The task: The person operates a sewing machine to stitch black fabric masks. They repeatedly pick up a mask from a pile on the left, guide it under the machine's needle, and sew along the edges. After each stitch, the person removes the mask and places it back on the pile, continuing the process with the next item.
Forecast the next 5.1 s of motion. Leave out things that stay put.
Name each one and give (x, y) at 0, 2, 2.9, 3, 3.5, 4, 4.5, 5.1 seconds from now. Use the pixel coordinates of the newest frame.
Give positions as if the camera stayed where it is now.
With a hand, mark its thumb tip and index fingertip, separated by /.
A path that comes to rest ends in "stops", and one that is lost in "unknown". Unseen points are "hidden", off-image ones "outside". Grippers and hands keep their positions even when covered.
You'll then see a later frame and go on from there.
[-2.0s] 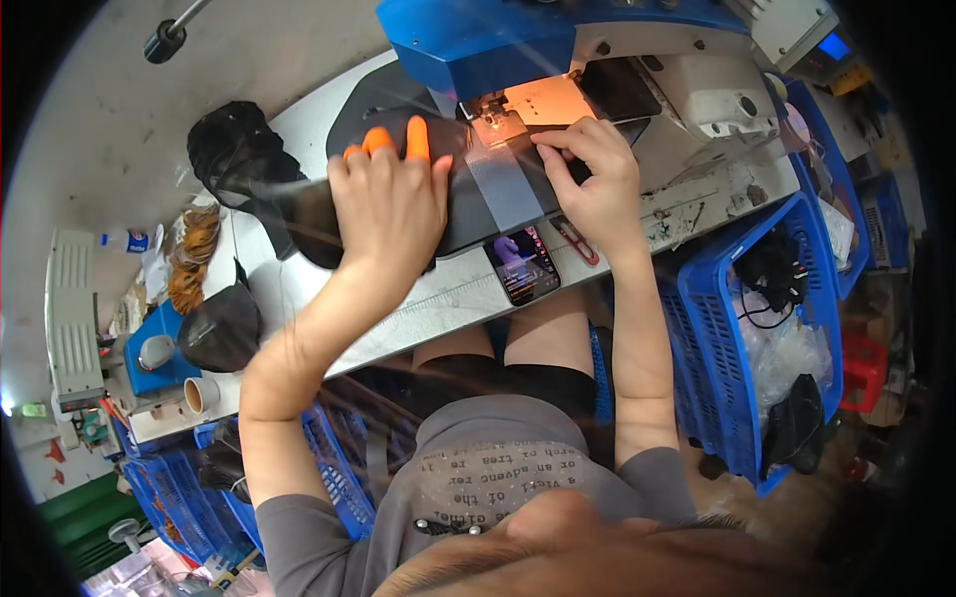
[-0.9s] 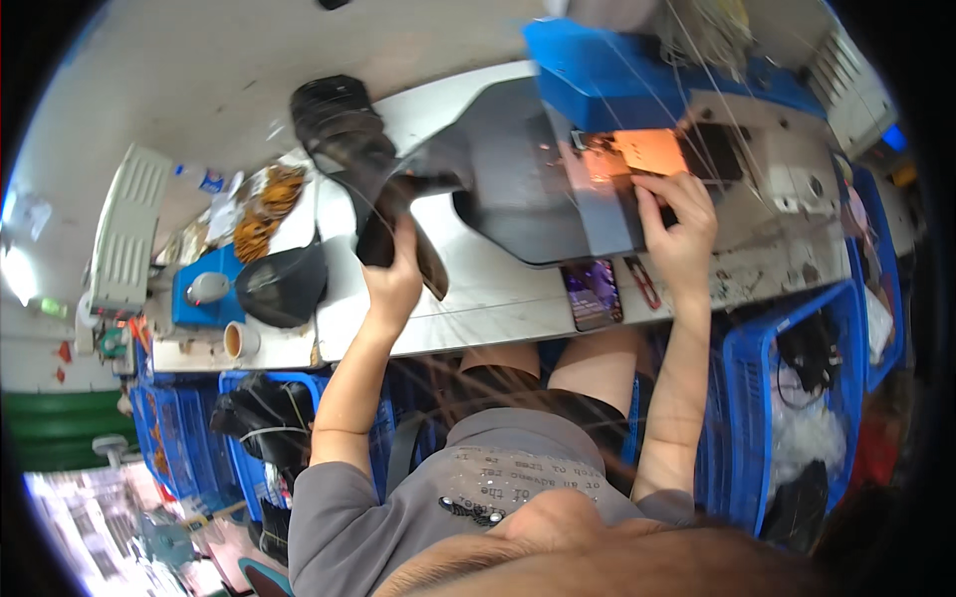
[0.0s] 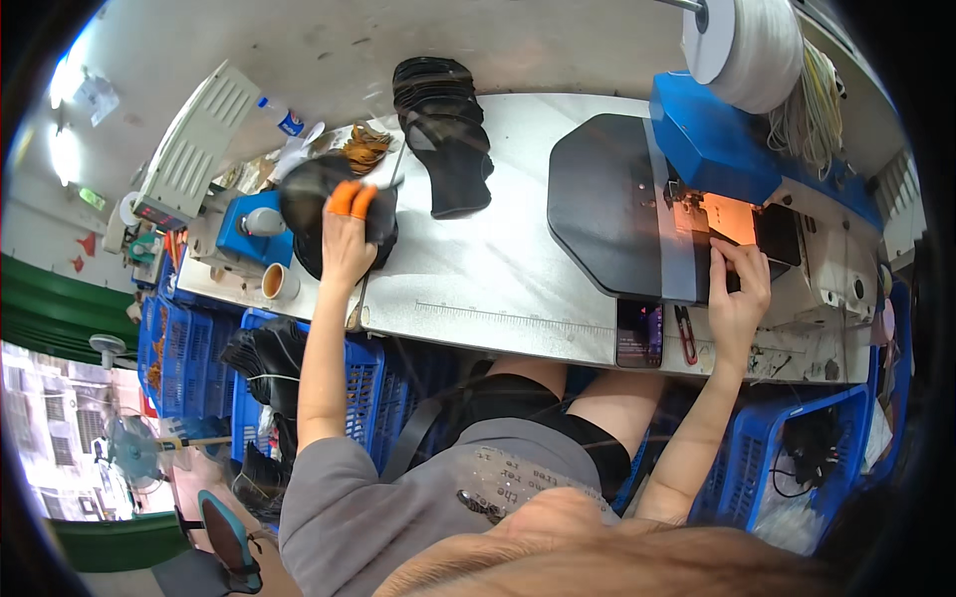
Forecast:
black fabric piece: (338, 212) (395, 223) stops
black fabric piece: (451, 157) (596, 148) (597, 156) (596, 163) (608, 200) (615, 184) (592, 201) (594, 205)
left hand: (374, 221)/(371, 188) (643, 220)/(652, 195) (624, 203)/(641, 180) (627, 205)/(642, 181) (630, 229)/(643, 192) (631, 211)/(651, 182) (636, 208)/(638, 172) (627, 229)/(611, 191)
right hand: (715, 253)/(715, 243) (675, 218)/(690, 214) (706, 245)/(709, 240) stops

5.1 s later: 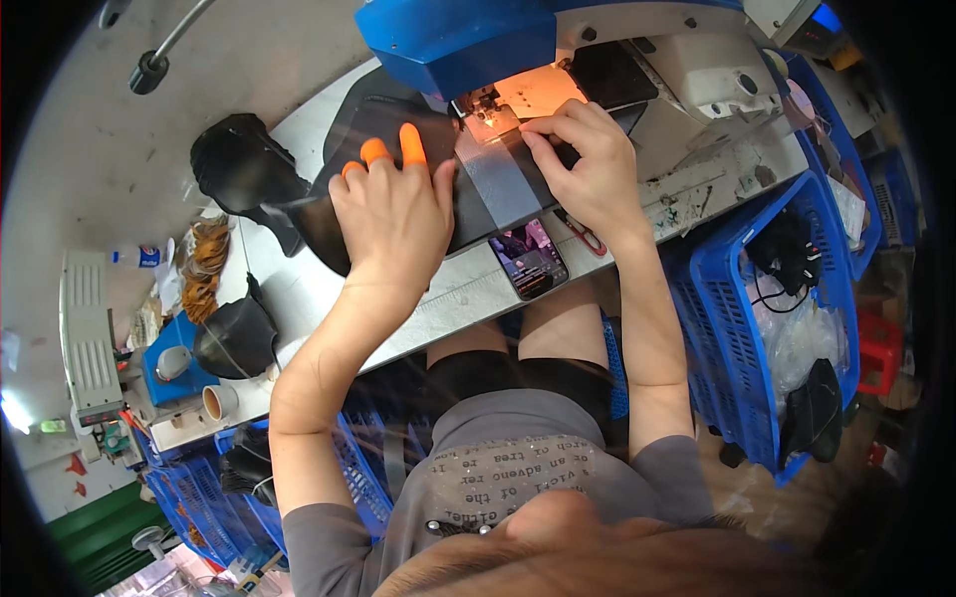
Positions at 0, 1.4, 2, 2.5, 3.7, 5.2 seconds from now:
black fabric piece: (373, 187) (227, 336) stops
black fabric piece: (248, 176) (262, 179) (297, 178) (352, 176) (361, 101) (360, 93)
left hand: (445, 174)/(408, 147) (306, 223)/(292, 194) (298, 153)/(292, 193) (449, 208)/(455, 173) (439, 152)/(447, 120) (438, 140)/(439, 113)
right hand: (530, 136)/(533, 133) (533, 131)/(535, 129) (534, 132)/(536, 130) (514, 169)/(522, 149) (487, 137)/(492, 123) (549, 130)/(542, 120)

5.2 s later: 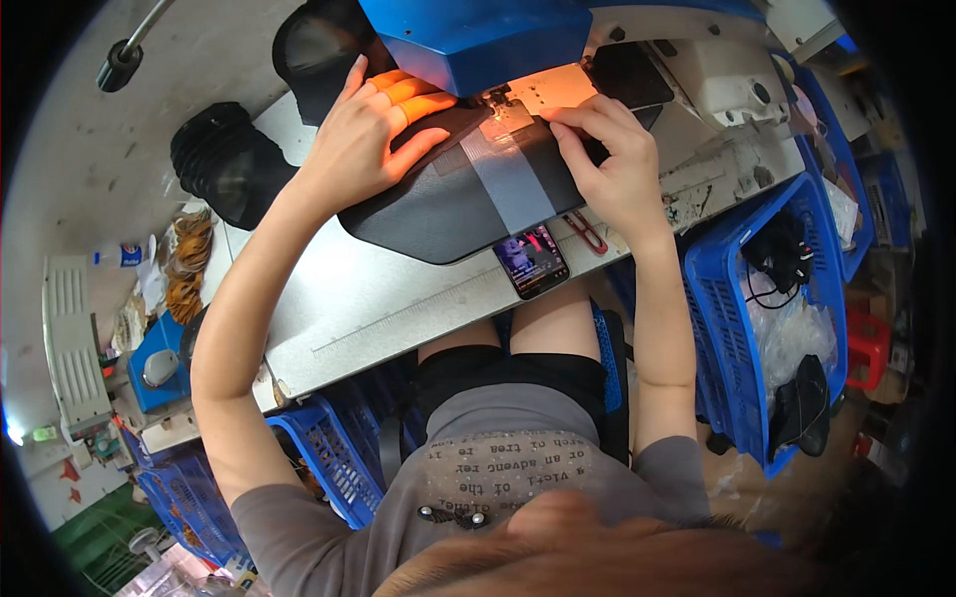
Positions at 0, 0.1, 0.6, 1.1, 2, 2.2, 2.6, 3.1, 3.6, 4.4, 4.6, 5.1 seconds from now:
black fabric piece: (358, 82) (358, 84) (352, 128) (389, 165) (368, 178) (378, 179) (354, 206) (350, 248) (238, 247) (219, 342) stops
black fabric piece: (239, 176) (239, 176) (239, 176) (239, 176) (239, 176) (239, 176) (239, 176) (239, 176) (239, 176) (239, 176) (239, 176) (268, 106)
left hand: (439, 133)/(439, 104) (438, 135)/(438, 105) (446, 136)/(435, 107) (436, 165)/(444, 130) (449, 135)/(428, 104) (452, 127)/(423, 102) (435, 184)/(400, 145) (432, 270)/(423, 207) (234, 256)/(227, 240) (264, 314)/(220, 290) (301, 230)/(272, 202) (283, 141)/(281, 132)

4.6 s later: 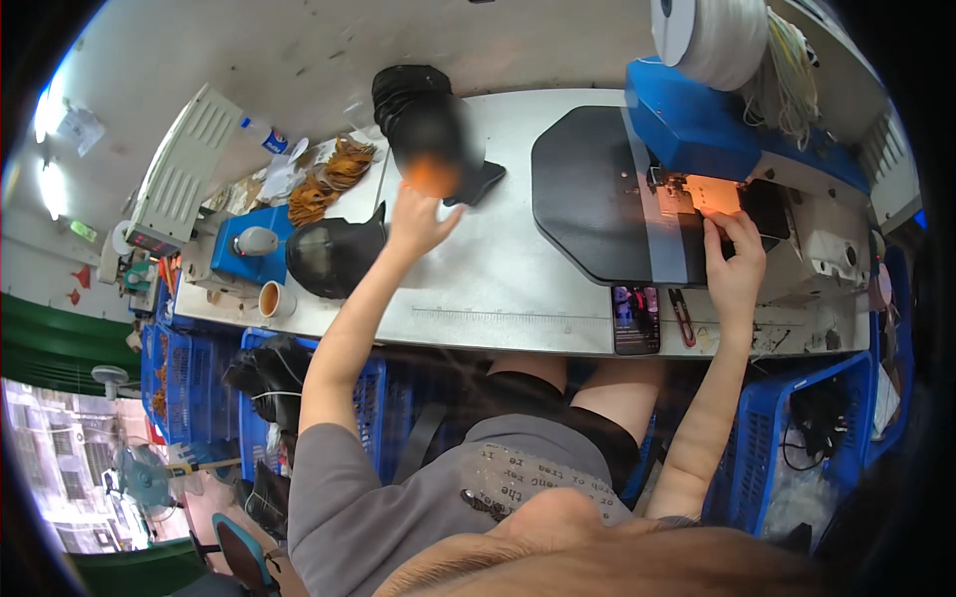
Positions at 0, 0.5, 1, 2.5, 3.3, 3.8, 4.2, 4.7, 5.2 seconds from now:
black fabric piece: (438, 146) (518, 95) (575, 167) (572, 143) (579, 189) (569, 167) (566, 210) (553, 204) (516, 217)
left hand: (457, 208)/(447, 171) (508, 128)/(505, 120) (630, 245)/(646, 207) (621, 210)/(635, 175) (620, 214)/(625, 190) (614, 190)/(623, 164) (637, 204)/(625, 167) (616, 238)/(603, 181) (524, 266)/(567, 221)
right hand: (708, 223)/(707, 213) (701, 222)/(702, 215) (671, 233)/(677, 221) (702, 231)/(701, 223) stops

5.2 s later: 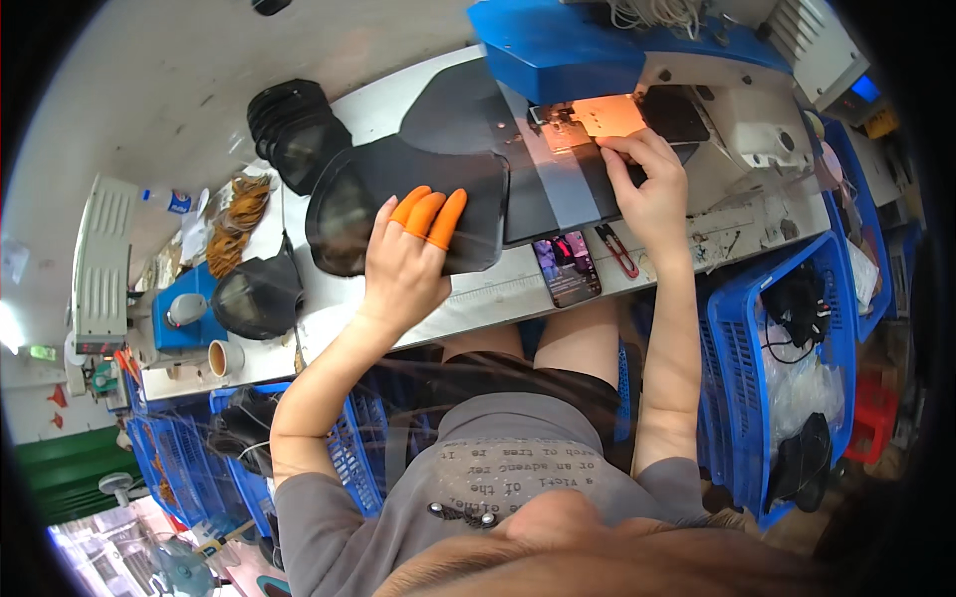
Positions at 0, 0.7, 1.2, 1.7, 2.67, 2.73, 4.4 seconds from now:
black fabric piece: (400, 206) (284, 196) (257, 294) stops
black fabric piece: (306, 146) (306, 146) (306, 146) (320, 148) (428, 122) stops
left hand: (427, 252)/(454, 193) (273, 220)/(265, 200) (319, 246)/(288, 218) (347, 151)/(342, 159) (518, 173)/(520, 131) (516, 174)/(518, 131) (512, 173)/(511, 137)
right hand: (606, 151)/(604, 146) (614, 150)/(611, 140) (613, 155)/(610, 144) (608, 154)/(604, 145) (553, 152)/(561, 139) (554, 150)/(563, 136) unknown

